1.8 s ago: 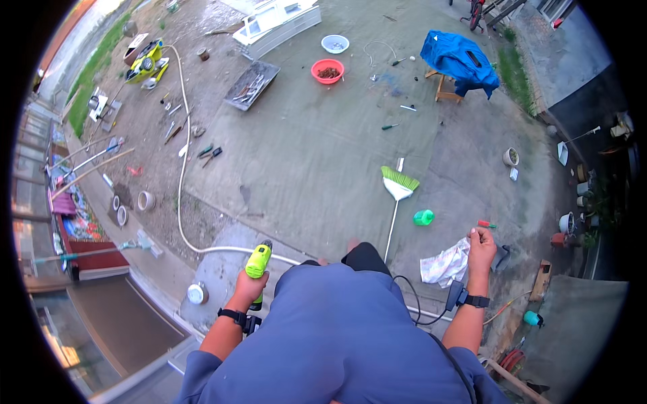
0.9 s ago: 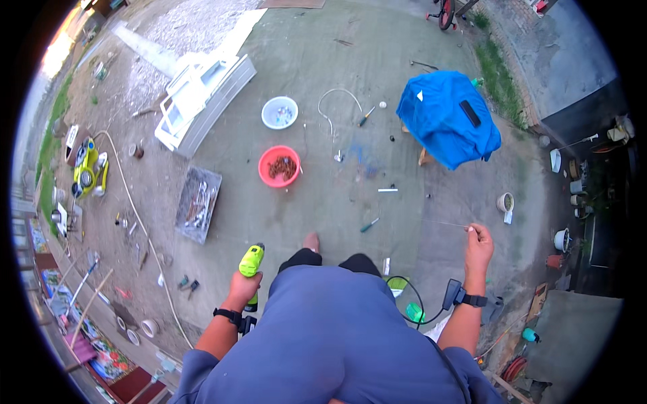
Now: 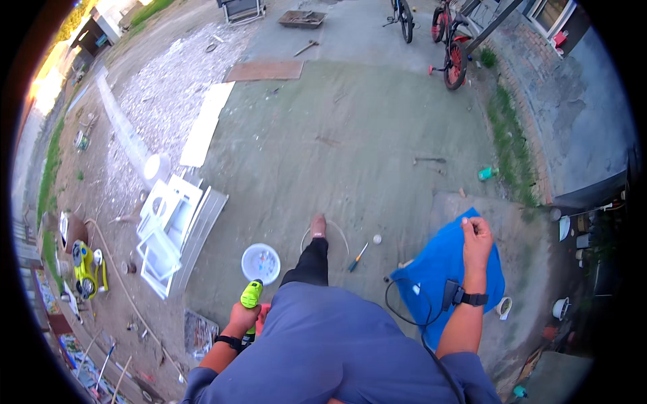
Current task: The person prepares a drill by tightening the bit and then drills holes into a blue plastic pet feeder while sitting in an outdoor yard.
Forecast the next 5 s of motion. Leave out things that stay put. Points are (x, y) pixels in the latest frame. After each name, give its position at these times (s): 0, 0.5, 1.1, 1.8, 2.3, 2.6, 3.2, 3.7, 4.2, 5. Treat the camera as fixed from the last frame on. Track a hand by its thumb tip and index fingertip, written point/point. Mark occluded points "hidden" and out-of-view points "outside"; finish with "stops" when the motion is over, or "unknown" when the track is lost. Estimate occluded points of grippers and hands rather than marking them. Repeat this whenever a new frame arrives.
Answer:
lime green cordless drill: (252, 295) (277, 133) (313, 78) (325, 17) (321, 1) outside outside outside outside outside
thin metal drill bit: hidden hidden (433, 29) outside outside outside outside outside outside outside
left hand: (259, 306)/(255, 306) (281, 143)/(275, 146) (318, 81)/(314, 87) (332, 17)/(328, 21) (327, 0)/(325, 4) outside outside outside outside outside
right hand: (465, 219)/(466, 224) (480, 124)/(480, 125) (439, 29)/(439, 28) outside outside outside outside outside outside outside

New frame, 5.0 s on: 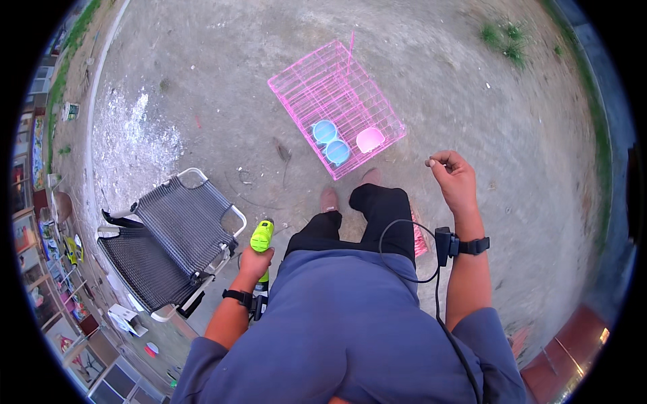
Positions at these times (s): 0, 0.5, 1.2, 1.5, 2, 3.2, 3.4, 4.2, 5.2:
lime green cordless drill: (262, 236) (292, 239) (289, 214) (276, 205) (292, 243) (298, 240) (297, 240) (300, 239) (311, 178)
thin metal drill bit: (428, 163) (403, 117) (384, 117) (383, 118) (385, 135) (374, 120) (375, 120) (386, 137) (347, 130)
left hand: (272, 250)/(266, 249) (304, 245)/(297, 248) (300, 219)/(296, 221) (288, 208)/(284, 205) (306, 244)/(298, 230) (312, 245)/(306, 231) (313, 244)/(307, 230) (316, 244)/(310, 229) (328, 189)/(326, 173)
right hand: (432, 163)/(432, 160) (407, 116)/(407, 116) (387, 114)/(386, 113) (387, 114)/(385, 114) (391, 131)/(389, 131) (378, 116)/(377, 115) (378, 117)/(377, 116) (390, 121)/(374, 127) (352, 118)/(345, 119)

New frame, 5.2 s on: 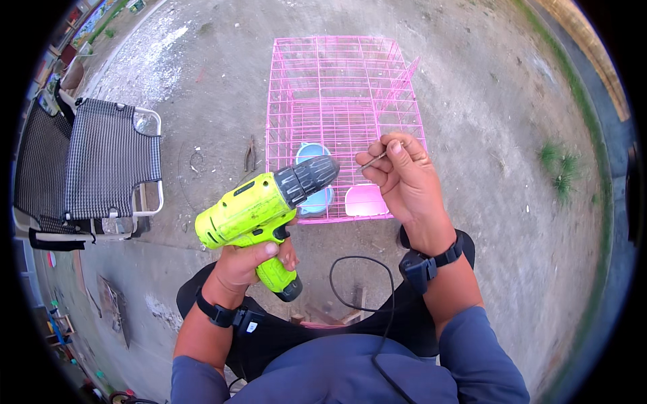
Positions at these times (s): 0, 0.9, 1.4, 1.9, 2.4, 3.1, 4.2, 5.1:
lime green cordless drill: (259, 210) (275, 216) (278, 215) (276, 214) (274, 210) stops
thin metal drill bit: (374, 161) (359, 169) stops
left hand: (276, 251)/(291, 218) (279, 254)/(305, 235) (279, 251)/(306, 235) (280, 248)/(307, 233) stops
right hand: (397, 144)/(384, 138) (383, 154)/(369, 146) (384, 152)/(370, 143) (372, 157)/(360, 149) (344, 186)/(334, 158) (337, 189)/(327, 165) (330, 196)/(325, 165) (327, 199)/(319, 166)

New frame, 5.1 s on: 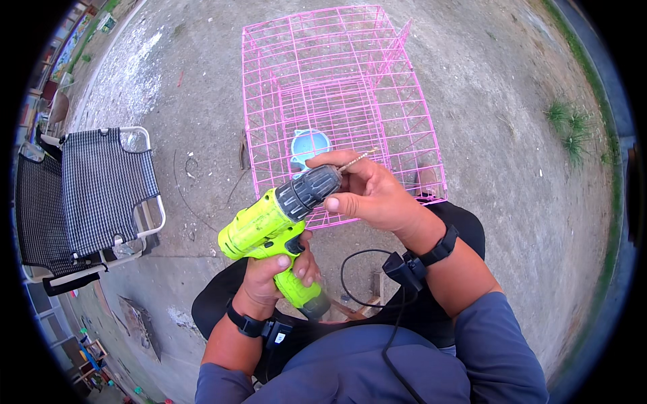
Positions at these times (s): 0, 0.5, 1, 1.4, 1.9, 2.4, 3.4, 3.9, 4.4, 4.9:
lime green cordless drill: (268, 222) (267, 224) (265, 226) (265, 226) (265, 228) (265, 230) (323, 246) (309, 267) (318, 277) (327, 257)
thin metal drill bit: (358, 160) (358, 160) (357, 163) (357, 163) (357, 165) (357, 167) (380, 144) (292, 264) (303, 277) (352, 204)
left hand: (286, 260)/(308, 234) (284, 261)/(306, 235) (283, 262)/(305, 235) (283, 263)/(305, 237) (284, 265)/(305, 237) (286, 269)/(307, 241) (312, 273)/(311, 239) (327, 281)/(289, 267) (330, 288)/(296, 276) (327, 286)/(307, 253)
right hand: (325, 204)/(311, 165) (324, 204)/(311, 167) (323, 205)/(310, 172) (322, 209)/(309, 171) (321, 207)/(307, 171) (325, 207)/(307, 173) (337, 228)/(305, 211) (308, 281)/(308, 255) (316, 294)/(314, 270) (317, 253)/(320, 246)

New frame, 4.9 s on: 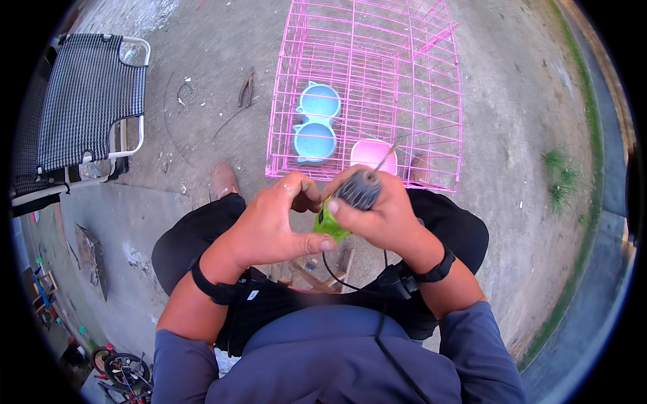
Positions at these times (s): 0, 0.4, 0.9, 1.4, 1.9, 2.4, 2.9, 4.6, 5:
lime green cordless drill: (342, 210) (355, 189) (246, 110) (160, 96) (138, 114) (101, 147) (101, 161) (107, 153) (113, 143)
thin metal drill bit: (384, 160) (439, 122) outside outside outside (86, 26) hidden (104, 41) (118, 28)
pink wire pet cage: (366, 91) (366, 91) (372, 81) (358, 83) (339, 105) stops
blue double-bowl pet feeder: (316, 122) (316, 122) (316, 122) (316, 122) (316, 122) (316, 122) (316, 122) (357, 121) (373, 133)
left hand: (333, 242)/(316, 201) (343, 233)/(341, 184) (240, 170)/(241, 119) (139, 138)/(149, 101) (94, 156)/(122, 102) (83, 165)/(110, 107) (88, 176)/(109, 118) (96, 164)/(116, 117) (101, 156)/(125, 110)
right hand: (334, 203)/(334, 196) (392, 162)/(375, 139) (454, 145)/(453, 138) (436, 158)/(432, 145) (388, 198)/(380, 181) (401, 162)/(395, 159) (358, 157)/(349, 142) (384, 126)/(379, 131) (400, 136)/(396, 143)

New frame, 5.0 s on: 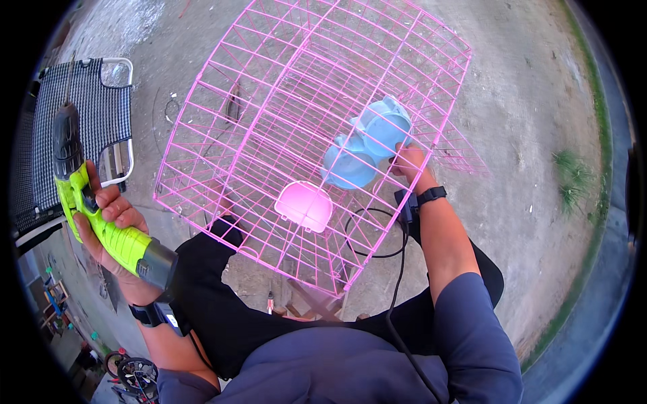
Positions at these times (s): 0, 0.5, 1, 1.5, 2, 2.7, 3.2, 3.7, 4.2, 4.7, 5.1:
lime green cordless drill: (86, 200) (86, 193) (98, 180) (139, 226) (191, 276) (190, 268) (188, 259) (202, 241) (177, 231) (298, 339) (306, 346)
thin metal drill bit: (68, 86) (80, 57) (96, 44) (183, 51) (364, 230) (362, 198) (322, 156) (301, 134) (288, 122) (421, 285) (418, 295)
blue double-bowl pet feeder: (367, 144) (410, 197) (486, 232) (490, 292) (367, 360) (342, 362) (309, 354) (313, 374) (462, 286) (481, 301) (466, 330)
left hand: (77, 217)/(92, 162) (80, 209)/(97, 152) (90, 191)/(114, 161) (126, 246)/(176, 226) (218, 322)/(245, 269) (223, 319)/(243, 255) (230, 302)/(235, 241) (233, 281)/(247, 229) (217, 268)/(219, 222) (285, 321)/(299, 327) (289, 325)/(309, 337)
right hand: (398, 145)/(394, 152) (430, 177)/(425, 187) (498, 208)/(490, 213) (539, 236)/(518, 227) (479, 240)/(459, 226) (471, 220)/(445, 207) (446, 246)/(431, 191) (393, 326)/(388, 216) (491, 300)/(483, 209) (523, 258)/(482, 218) (507, 253)/(472, 221)

